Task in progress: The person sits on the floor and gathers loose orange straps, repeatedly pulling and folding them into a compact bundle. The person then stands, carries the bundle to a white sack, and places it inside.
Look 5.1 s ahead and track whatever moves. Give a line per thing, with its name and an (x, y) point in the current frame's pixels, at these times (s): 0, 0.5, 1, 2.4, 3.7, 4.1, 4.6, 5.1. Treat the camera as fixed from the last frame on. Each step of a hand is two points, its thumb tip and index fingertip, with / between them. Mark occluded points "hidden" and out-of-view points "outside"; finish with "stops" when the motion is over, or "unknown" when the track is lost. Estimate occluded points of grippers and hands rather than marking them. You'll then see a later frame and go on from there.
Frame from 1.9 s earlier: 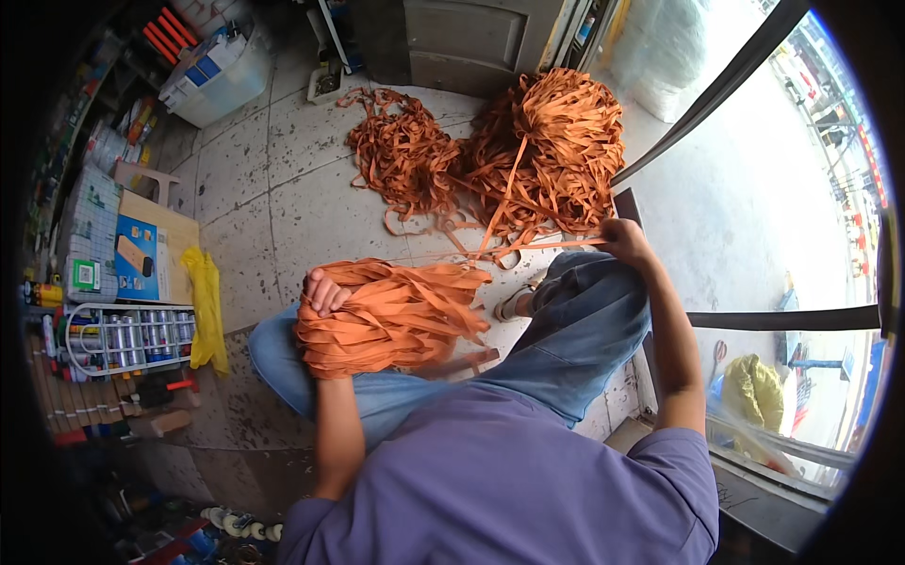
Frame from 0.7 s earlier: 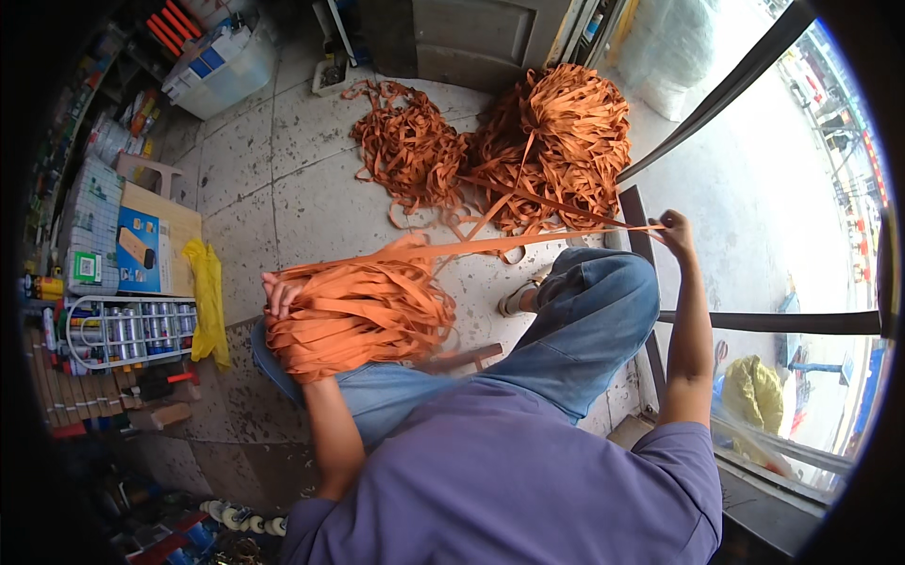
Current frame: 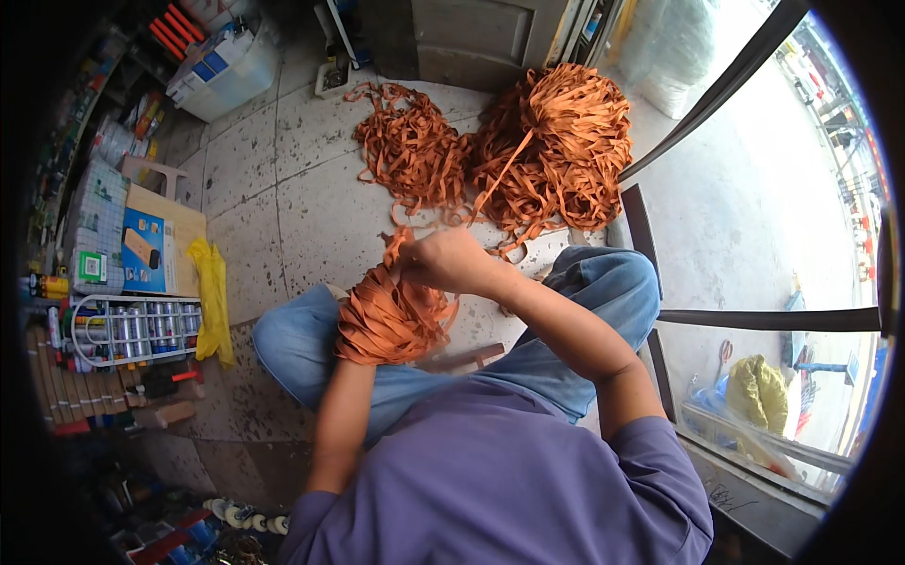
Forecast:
orange strap bundle: (393, 311) (361, 308) (376, 310) (407, 315) (406, 321) (347, 305) (370, 309) (366, 316)
left hand: (397, 267)/(420, 270) (285, 281)/(287, 278) (376, 259)/(389, 235) (362, 280)/(375, 301) (381, 291)/(395, 295) (276, 270)/(281, 243) (380, 269)/(390, 246) (282, 289)/(284, 290)
right hand: (409, 281)/(422, 267) (718, 228)/(723, 242) (425, 304)/(431, 300) (519, 256)/(526, 243) (518, 239)/(528, 229) (684, 236)/(693, 242) (425, 301)/(433, 292) (671, 258)/(682, 259)

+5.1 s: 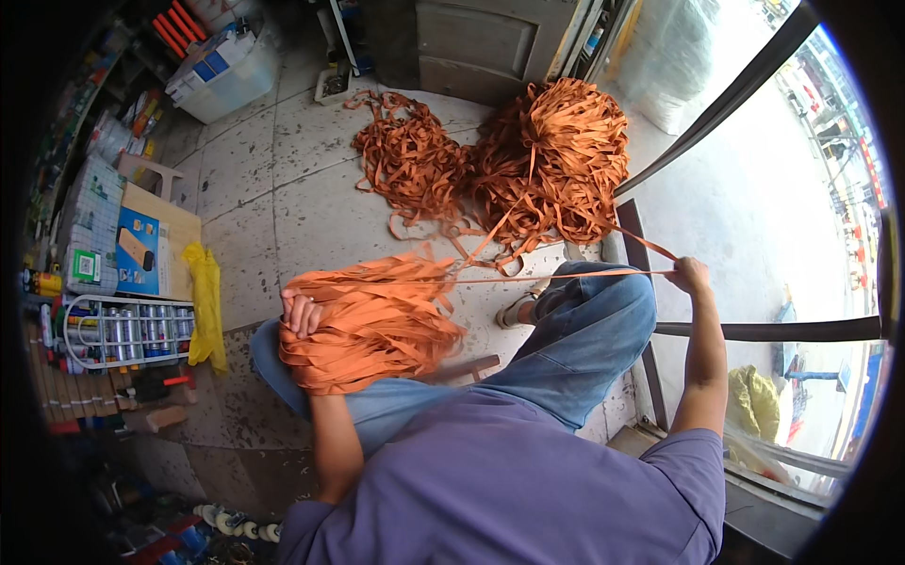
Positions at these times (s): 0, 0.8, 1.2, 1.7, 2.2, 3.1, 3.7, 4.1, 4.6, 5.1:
orange strap bundle: (368, 325) (397, 326) (356, 320) (354, 311) (392, 319) (383, 320) (357, 314) (308, 271) (341, 282) (347, 274)
left hand: (284, 295)/(287, 296) (401, 285)/(420, 292) (272, 289)/(274, 285) (312, 262)/(320, 237) (336, 271)/(346, 275) (393, 281)/(408, 276) (279, 273)/(281, 275) (249, 219)/(267, 194) (353, 233)/(365, 235) (341, 221)/(351, 234)
right hand: (666, 274)/(677, 275) (416, 278)/(433, 261) (677, 279)/(683, 281) (506, 293)/(513, 290) (547, 255)/(566, 249) (413, 306)/(418, 293) (717, 250)/(713, 271) (698, 241)/(694, 265) (385, 274)/(379, 269) (548, 248)/(557, 239)

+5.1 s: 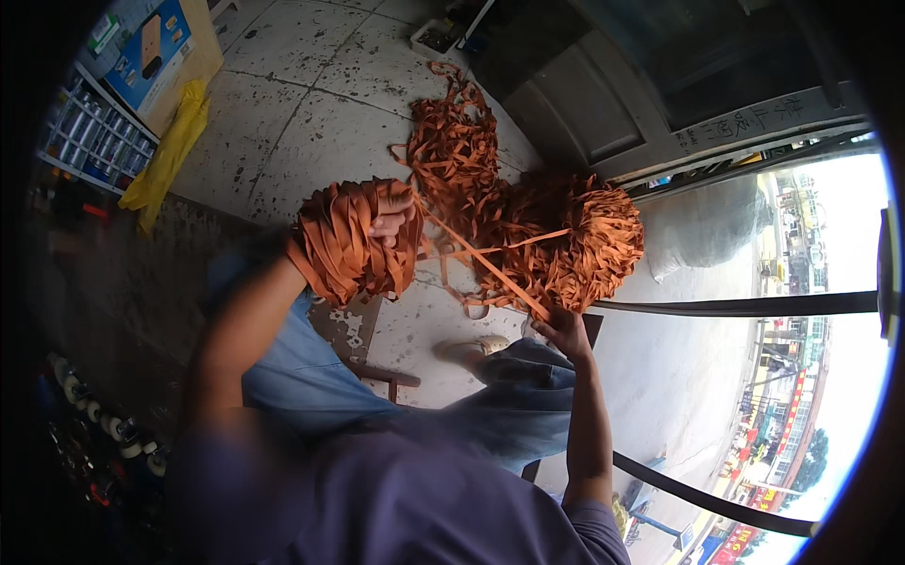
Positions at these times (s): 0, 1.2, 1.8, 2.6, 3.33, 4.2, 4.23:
orange strap bundle: (356, 240) (357, 230) (350, 216) (344, 216) (365, 243) (339, 205) (346, 206)
left hand: (408, 198)/(408, 217) (382, 140)/(386, 165) (393, 154)/(412, 136) (341, 125)/(361, 131) (427, 212)/(435, 219) (363, 132)/(389, 119) (368, 136)/(392, 126)
right hand: (537, 326)/(547, 323) (532, 311)/(542, 306) (508, 337)/(512, 326) (597, 424)/(602, 428) (424, 216)/(442, 211) (549, 349)/(559, 344) (533, 346)/(541, 339)

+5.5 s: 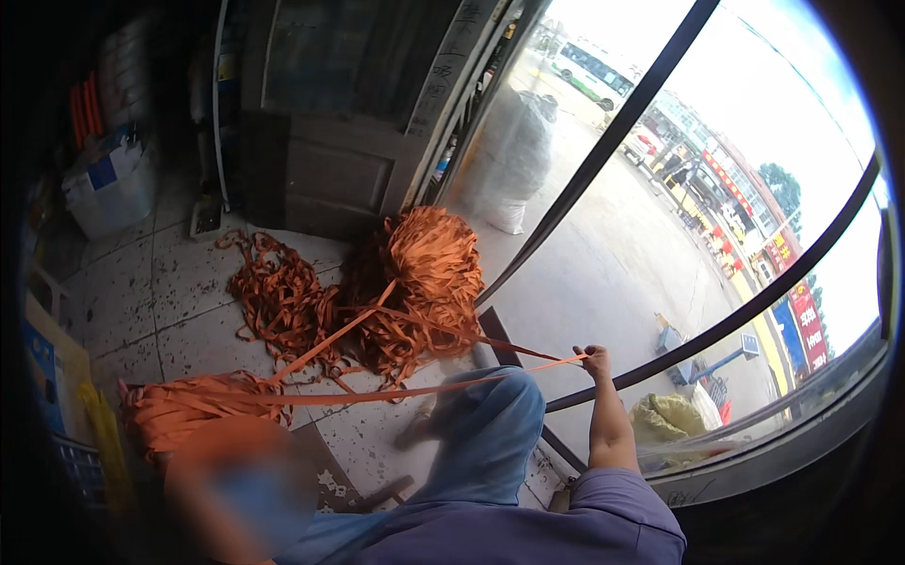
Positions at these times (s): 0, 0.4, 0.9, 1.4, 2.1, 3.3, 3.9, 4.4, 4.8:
orange strap bundle: (198, 412) (232, 396) (308, 448) (285, 433) (193, 435) (188, 421) (252, 422) (210, 422) (223, 427)
left hand: (118, 381)/(119, 358) (166, 326)/(177, 306) (292, 375)/(314, 368) (249, 384)/(262, 391) (125, 377)/(129, 356) (153, 365)/(155, 339) (245, 378)/(255, 391) (142, 372)/(149, 361) (198, 355)/(218, 360)
right hand: (574, 349)/(581, 357) (442, 378)/(449, 375) (289, 389)/(290, 378) (355, 402)/(361, 381) (469, 380)/(478, 370) (511, 370)/(516, 367) (278, 369)/(289, 358) (572, 374)/(582, 372) (290, 420)/(295, 414)

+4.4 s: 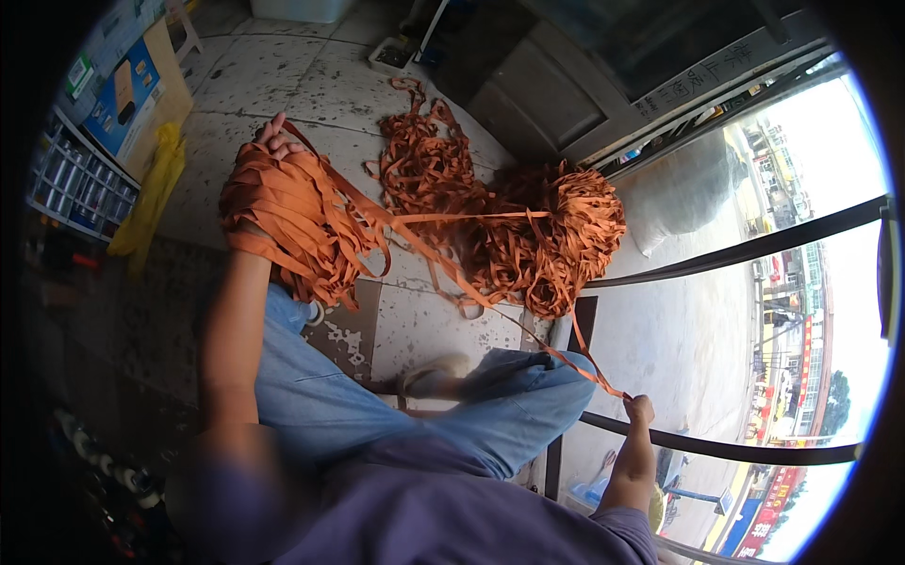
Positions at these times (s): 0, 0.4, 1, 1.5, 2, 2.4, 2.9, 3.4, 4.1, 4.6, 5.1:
orange strap bundle: (297, 215) (324, 222) (313, 221) (310, 212) (364, 244) (309, 210) (340, 250) (344, 242) (289, 202) (344, 235) (332, 216)
left hand: (261, 126)/(279, 120) (352, 139)/(372, 156) (286, 120)/(291, 130) (342, 152)/(361, 140) (367, 152)/(371, 175) (284, 114)/(314, 103) (395, 203)/(401, 207) (366, 156)/(376, 173) (238, 122)/(252, 102) (388, 176)/(407, 177) (285, 107)/(298, 103)
right hand: (622, 398)/(629, 403) (406, 259)/(411, 257) (591, 361)/(599, 361) (485, 339)/(488, 333) (515, 289)/(528, 289) (596, 346)/(603, 350) (403, 227)/(406, 218) (434, 366)/(441, 362) (640, 377)/(645, 384) (427, 241)/(428, 237) (583, 342)/(590, 343)

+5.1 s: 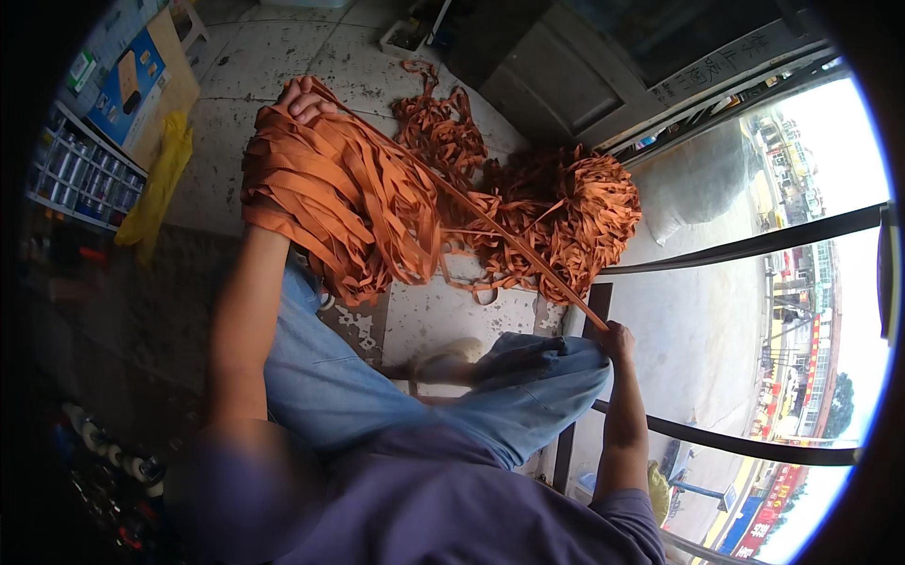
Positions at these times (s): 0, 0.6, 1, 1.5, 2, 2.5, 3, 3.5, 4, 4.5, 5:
orange strap bundle: (339, 198) (331, 190) (370, 208) (300, 171) (358, 230) (348, 186) (365, 217) (373, 210) (331, 190) (379, 221) (302, 174)
left hand: (288, 87)/(301, 82) (383, 113)/(405, 121) (385, 113)/(396, 130) (286, 84)/(306, 74) (408, 157)/(424, 166) (275, 86)/(283, 77) (383, 146)/(411, 142) (294, 89)/(304, 92) (345, 109)/(364, 107) (359, 111)/(371, 123) (310, 91)/(329, 79)
right hand: (596, 327)/(603, 329) (475, 238)/(472, 234) (510, 239)/(521, 241) (626, 348)/(633, 358) (419, 167)/(430, 160) (618, 341)/(620, 351) (431, 253)/(439, 249) (592, 308)/(597, 313) (520, 309)/(517, 303) (533, 249)/(537, 243) (600, 341)/(603, 343)

